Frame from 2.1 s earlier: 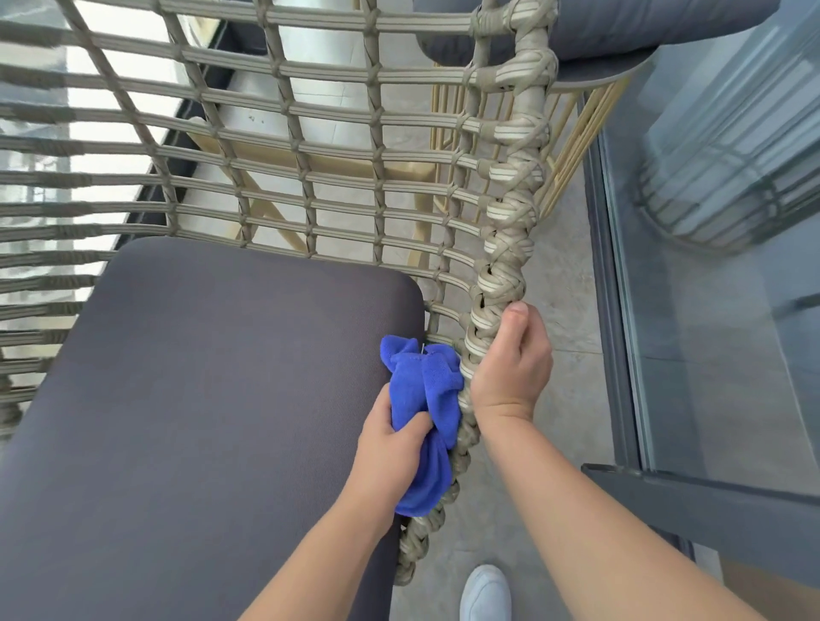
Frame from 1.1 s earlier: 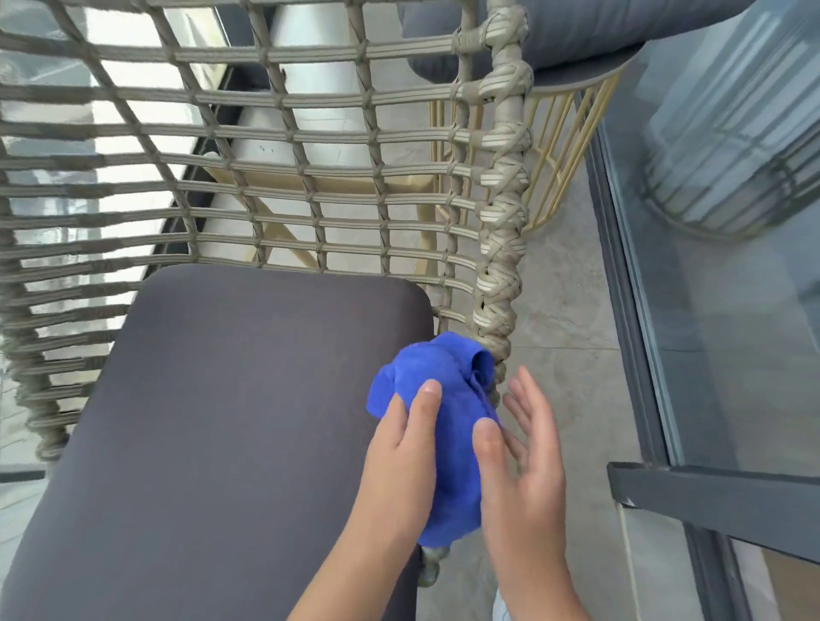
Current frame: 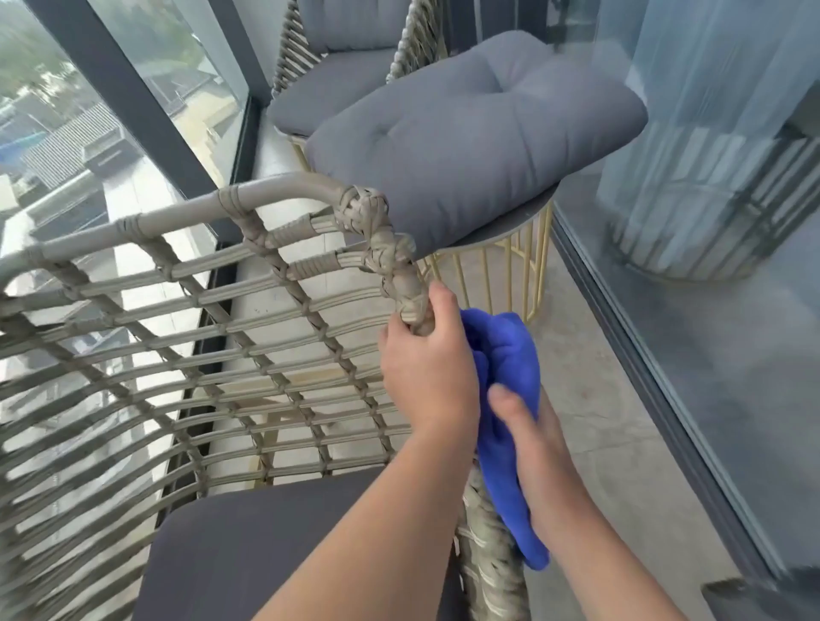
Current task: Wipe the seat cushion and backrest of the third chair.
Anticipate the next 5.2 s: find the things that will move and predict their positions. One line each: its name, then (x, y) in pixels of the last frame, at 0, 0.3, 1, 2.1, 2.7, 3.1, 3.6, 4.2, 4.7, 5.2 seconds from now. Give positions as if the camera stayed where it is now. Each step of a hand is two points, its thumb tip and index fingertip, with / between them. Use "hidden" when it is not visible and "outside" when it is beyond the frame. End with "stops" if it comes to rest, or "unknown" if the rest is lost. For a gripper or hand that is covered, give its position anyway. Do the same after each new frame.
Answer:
blue cleaning cloth: (506, 397) (503, 386) (424, 253) (463, 340) (496, 329) (511, 386) (491, 387) (530, 394) (482, 396) (520, 410)
wicker chair with gray seat: (282, 467) (268, 452) (282, 432) (299, 438) (297, 448) (295, 445) (295, 445) (298, 448) (295, 447) (288, 453)
left hand: (425, 280)/(443, 315) (428, 278)/(429, 310) (421, 283)/(428, 302) (430, 272)/(411, 304) (418, 280)/(426, 314) (421, 274)/(430, 322) (422, 276)/(432, 322) (424, 275)/(437, 321) (422, 278)/(434, 320) (424, 277)/(431, 316)
right hand: (481, 386)/(460, 350) (477, 373)/(453, 389) (421, 261)/(398, 276) (453, 339)/(441, 350) (488, 315)/(480, 319) (511, 357)/(500, 364) (488, 397)/(469, 399) (530, 372)/(510, 375) (467, 390)/(458, 393) (510, 425)/(497, 420)

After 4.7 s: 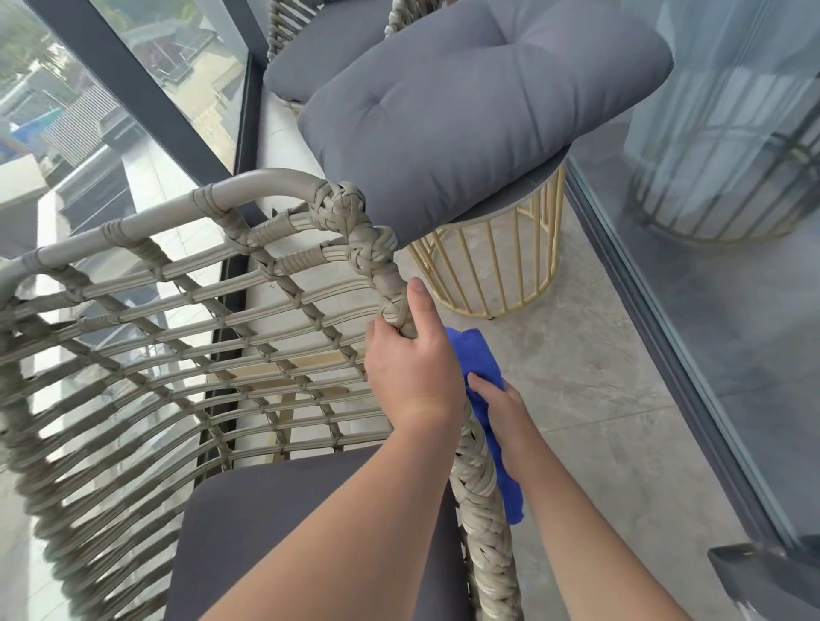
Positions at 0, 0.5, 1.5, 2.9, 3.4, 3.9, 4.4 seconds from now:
blue cleaning cloth: (480, 384) (509, 409) (515, 455) (530, 519) (551, 528) (520, 467) (547, 560)
wicker chair with gray seat: (288, 448) (283, 454) (296, 455) (299, 569) (309, 545) (311, 546) (313, 569)
left hand: (405, 279)/(420, 320) (406, 279)/(419, 314) (405, 278)/(415, 310) (488, 434)/(472, 435) (484, 450)/(484, 474) stops
right hand: (465, 379)/(457, 381) (499, 424)/(486, 419) (499, 458)/(485, 456) (521, 511)/(502, 504) (556, 496)/(535, 494) (500, 473)/(477, 479) (545, 558)/(519, 551)

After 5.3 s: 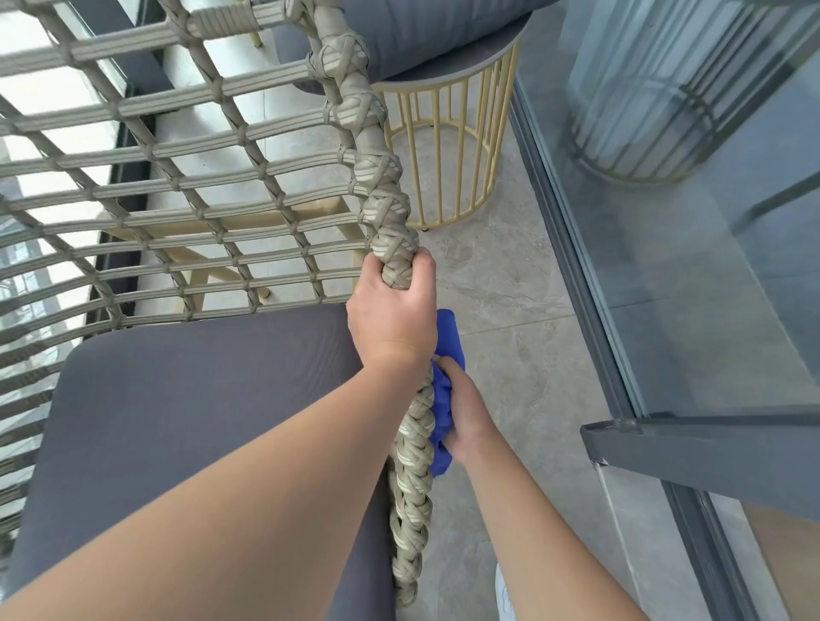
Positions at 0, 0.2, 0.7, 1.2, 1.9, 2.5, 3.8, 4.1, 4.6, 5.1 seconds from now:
blue cleaning cloth: (443, 384) (451, 392) (483, 420) (444, 373) (453, 455) hidden (488, 358) (468, 311) hidden hidden
wicker chair with gray seat: (231, 339) (234, 339) (230, 350) (230, 347) (227, 353) (231, 348) (201, 336) (167, 356) stops
left hand: (415, 247)/(413, 277) (415, 246)/(413, 275) (418, 246)/(414, 277) (419, 249)/(412, 279) (418, 247)/(411, 277) (420, 249)/(411, 277) (417, 247)/(412, 271) (190, 70)/(244, 132) unknown
right hand: (426, 361)/(410, 377) (439, 381)/(423, 393) (484, 404)/(471, 403) (420, 378)/(413, 386) (445, 458)/(435, 462) (415, 481)/(407, 484) (485, 308)/(467, 322) (503, 136)/(426, 210) unknown

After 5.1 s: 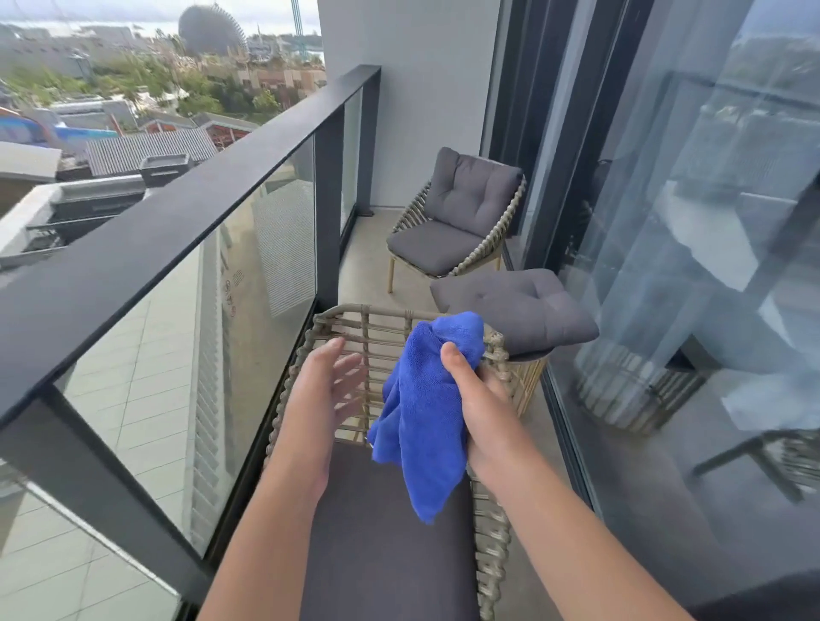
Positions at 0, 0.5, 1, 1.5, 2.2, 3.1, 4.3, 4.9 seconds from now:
blue cleaning cloth: (427, 407) (440, 370) (498, 308) (495, 320) (490, 326) (575, 404) (665, 616) (641, 590)
wicker chair with gray seat: (372, 474) (372, 474) (372, 474) (379, 435) (374, 434) (397, 444) (418, 537) (417, 538)
left hand: (339, 342)/(354, 339) (393, 315)/(420, 329) (477, 284)/(488, 286) (448, 309)/(419, 327) (450, 311)/(443, 320) (522, 363)/(509, 370) (617, 512)/(594, 513) (599, 530)/(588, 521)
right hand: (441, 347)/(429, 354) (450, 309)/(431, 326) (493, 295)/(482, 304) (490, 318)/(488, 322) (482, 324)/(483, 327) (566, 400)/(563, 396) (654, 606)/(655, 592) (629, 586)/(626, 565)

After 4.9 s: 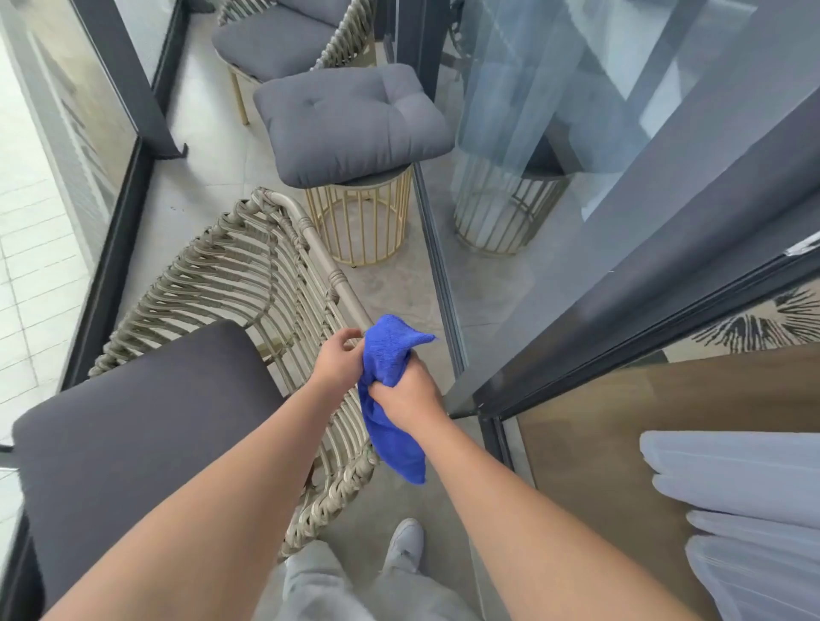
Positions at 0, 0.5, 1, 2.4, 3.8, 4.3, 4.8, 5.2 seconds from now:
blue cleaning cloth: (388, 384) (389, 384) (381, 387) (371, 372) (263, 379) (371, 342) (375, 329) (373, 330)
wicker chair with gray seat: (237, 378) (243, 373) (209, 396) (238, 432) (241, 292) (278, 297) (321, 363) (326, 378)
left hand: (367, 339)/(364, 333) (369, 335)/(366, 330) (347, 353)/(346, 358) (313, 508)/(317, 521) (220, 313)/(228, 319) (356, 281)/(340, 287) (362, 283)/(338, 290) (361, 285)/(347, 301)
right hand: (373, 383)/(381, 366) (367, 381)/(385, 364) (366, 389)/(395, 362) (349, 357)/(373, 337) (261, 367)/(265, 356) (377, 322)/(378, 329) (399, 312)/(391, 308) (397, 318)/(390, 308)

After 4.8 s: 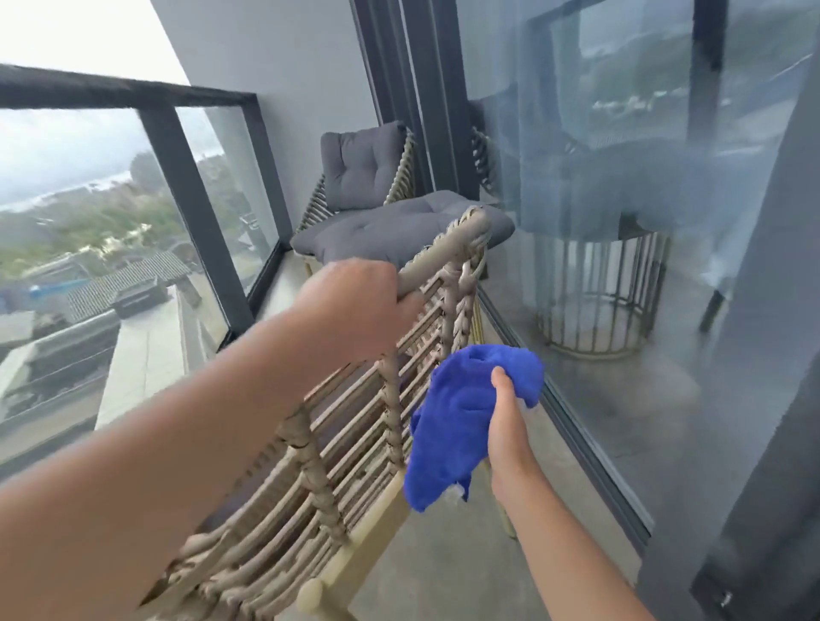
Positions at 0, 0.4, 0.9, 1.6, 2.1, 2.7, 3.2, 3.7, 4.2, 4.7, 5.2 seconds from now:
blue cleaning cloth: (461, 416) (459, 421) (483, 286) (471, 299) (421, 341) (339, 455) (285, 516) (255, 545) (482, 343) (474, 319) (446, 356)
wicker chair with gray seat: (346, 423) (359, 430) (370, 388) (345, 422) (320, 465) (274, 499) (198, 597) (182, 592) (210, 553) (183, 559) (205, 564)
left hand: (415, 287)/(376, 307) (412, 288)/(393, 319) (412, 272)/(380, 305) (425, 262)/(402, 304) (396, 253)/(389, 274) (376, 323)/(371, 318) (186, 434)/(105, 517) (172, 437)/(103, 524) (172, 438)/(157, 501) (179, 435)/(125, 520) (179, 431)/(141, 506)
right hand: (494, 369)/(480, 381) (493, 382)/(479, 384) (485, 242)/(474, 254) (455, 298)/(465, 279) (391, 352)/(406, 329) (279, 480)/(317, 443) (232, 552)/(339, 422) (220, 556)/(256, 509) (480, 311)/(501, 304) (469, 295)/(474, 293) (443, 339)/(453, 331)

